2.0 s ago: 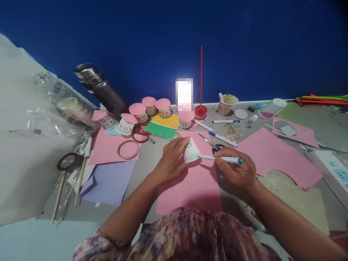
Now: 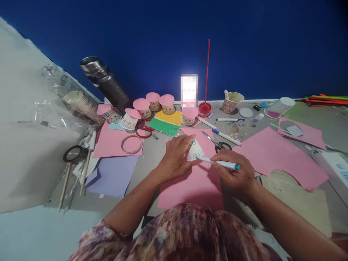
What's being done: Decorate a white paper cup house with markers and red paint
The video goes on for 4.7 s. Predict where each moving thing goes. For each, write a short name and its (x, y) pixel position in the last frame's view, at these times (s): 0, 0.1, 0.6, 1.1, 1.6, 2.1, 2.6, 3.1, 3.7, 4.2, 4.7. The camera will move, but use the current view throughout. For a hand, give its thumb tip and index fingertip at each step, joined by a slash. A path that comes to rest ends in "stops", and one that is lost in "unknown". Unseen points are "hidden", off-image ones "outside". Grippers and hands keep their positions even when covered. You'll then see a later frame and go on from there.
white paper cup with house drawing: (195, 150) (195, 150) (195, 151) (194, 152) (194, 153) (195, 152) (191, 138) (190, 136) (196, 143) (193, 150) (193, 150)
white marker with teal end: (219, 162) (218, 162) (216, 162) (218, 163) (215, 162) (221, 163) (233, 152) (239, 149) (239, 145) (232, 151) (220, 156)
left hand: (194, 161)/(196, 137) (194, 160)/(196, 137) (196, 160)/(196, 138) (197, 160)/(195, 138) (198, 162)/(197, 138) (197, 161)/(196, 137) (185, 151)/(182, 125) (188, 147)/(177, 123) (180, 151)/(192, 136) (176, 161)/(177, 163) (178, 167)/(180, 163)
right hand: (212, 160)/(209, 163) (212, 160)/(210, 163) (209, 161)/(207, 163) (210, 161)/(209, 164) (209, 161)/(207, 164) (214, 160)/(212, 164) (228, 151)/(224, 151) (233, 148)/(230, 148) (234, 144)/(230, 146) (226, 151)/(223, 152) (217, 156)/(212, 158)

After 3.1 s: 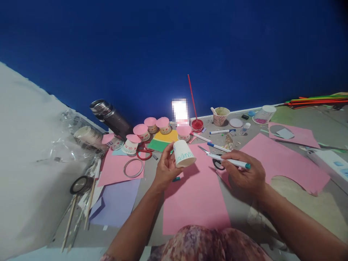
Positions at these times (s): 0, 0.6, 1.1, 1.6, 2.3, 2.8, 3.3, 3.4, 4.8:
white paper cup with house drawing: (184, 154) (191, 160) (189, 167) (189, 167) (189, 167) (189, 167) (187, 162) (183, 159) (165, 150)
white marker with teal end: (228, 160) (228, 157) (223, 163) (214, 170) (207, 181) (217, 161) (204, 160) stops
teal marker cap: (177, 179) (178, 179) (179, 179) (180, 182) (188, 187) (198, 165) (197, 151) (195, 152) (193, 152)
left hand: (185, 164)/(173, 142) (179, 169)/(187, 152) (177, 179)/(178, 181) (179, 186)/(181, 181) (190, 189)/(193, 185) (186, 183)/(188, 172) (183, 170)/(184, 154) (180, 167)/(175, 150) (154, 151)/(176, 147)
right hand: (224, 160)/(221, 161) (225, 156)/(221, 158) (218, 163)/(216, 166) (211, 170)/(208, 172) (206, 181)/(202, 182) (218, 156)/(213, 159) (205, 165)/(198, 157) (206, 169)/(198, 161) (207, 166)/(205, 168)

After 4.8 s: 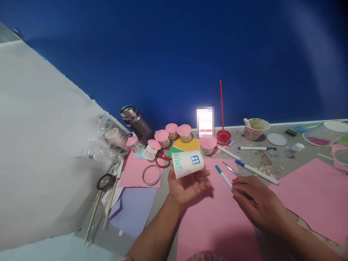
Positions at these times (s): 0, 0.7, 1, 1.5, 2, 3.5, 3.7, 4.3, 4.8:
white paper cup with house drawing: (188, 163) (201, 173) (198, 168) (202, 165) (205, 161) (195, 161) (199, 166) (197, 160) (215, 160)
long red paintbrush: (222, 109) (222, 109) (220, 108) (259, 121) (264, 121) (261, 128) (263, 127) (297, 121) (254, 168)
left hand: (176, 164)/(199, 161) (196, 181)/(192, 164) (201, 179)/(187, 159) (202, 175)/(190, 155) (206, 170)/(194, 152) (202, 169)/(187, 148) (203, 171)/(197, 154) (197, 171)/(188, 149) (214, 179)/(205, 132)
right hand: (236, 191)/(233, 192) (249, 137)/(248, 144) (222, 116)/(221, 115) (236, 128)/(234, 135) (239, 125)/(236, 132) (245, 128)/(242, 133) (244, 128)/(241, 134) (243, 125)/(234, 129) (227, 182)/(218, 139)

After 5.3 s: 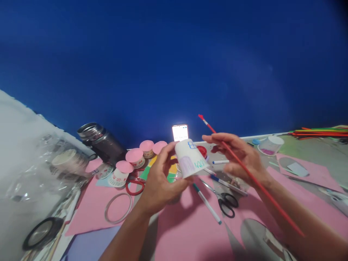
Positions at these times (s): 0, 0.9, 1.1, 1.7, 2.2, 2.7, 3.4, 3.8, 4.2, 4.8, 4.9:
white paper cup with house drawing: (190, 157) (190, 165) (192, 165) (192, 168) (193, 169) (185, 170) (188, 177) (190, 180) stops
long red paintbrush: (247, 171) (262, 136) (261, 136) (259, 141) (256, 142) (264, 147) (259, 138) (256, 137) stops
left hand: (194, 174)/(183, 143) (194, 179)/(182, 151) (193, 181)/(183, 152) (193, 185)/(184, 153) (195, 186)/(186, 155) (188, 185)/(175, 157) (188, 195)/(179, 164) (190, 198)/(180, 167) stops
right hand: (224, 169)/(213, 138) (242, 134)/(234, 141) (239, 135)/(232, 142) (235, 144)/(229, 149) (235, 146)/(228, 149) (232, 148)/(230, 144) (229, 151)/(226, 155) (229, 152)/(226, 158) (224, 154)/(221, 160) (222, 156)/(220, 162) (222, 157)/(219, 163)

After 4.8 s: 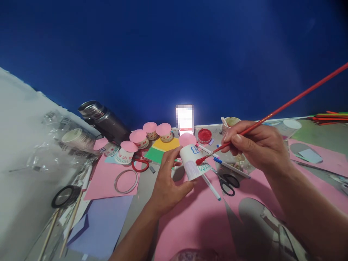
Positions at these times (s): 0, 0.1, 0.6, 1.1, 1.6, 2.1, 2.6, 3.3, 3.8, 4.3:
long red paintbrush: (273, 114) (273, 114) (280, 110) (284, 109) (284, 110) (292, 107) (286, 112) (291, 112) (285, 113) (288, 113)

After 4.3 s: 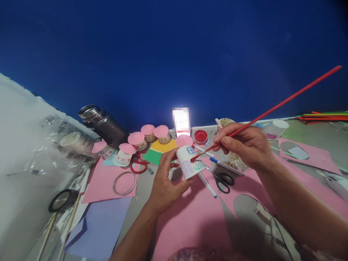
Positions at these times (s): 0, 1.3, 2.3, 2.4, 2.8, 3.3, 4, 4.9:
right hand: (220, 137)/(216, 143) (225, 137)/(221, 141) (226, 137)/(221, 141) (226, 138)/(220, 142) (224, 138)/(220, 142) (226, 135)/(221, 139) stops

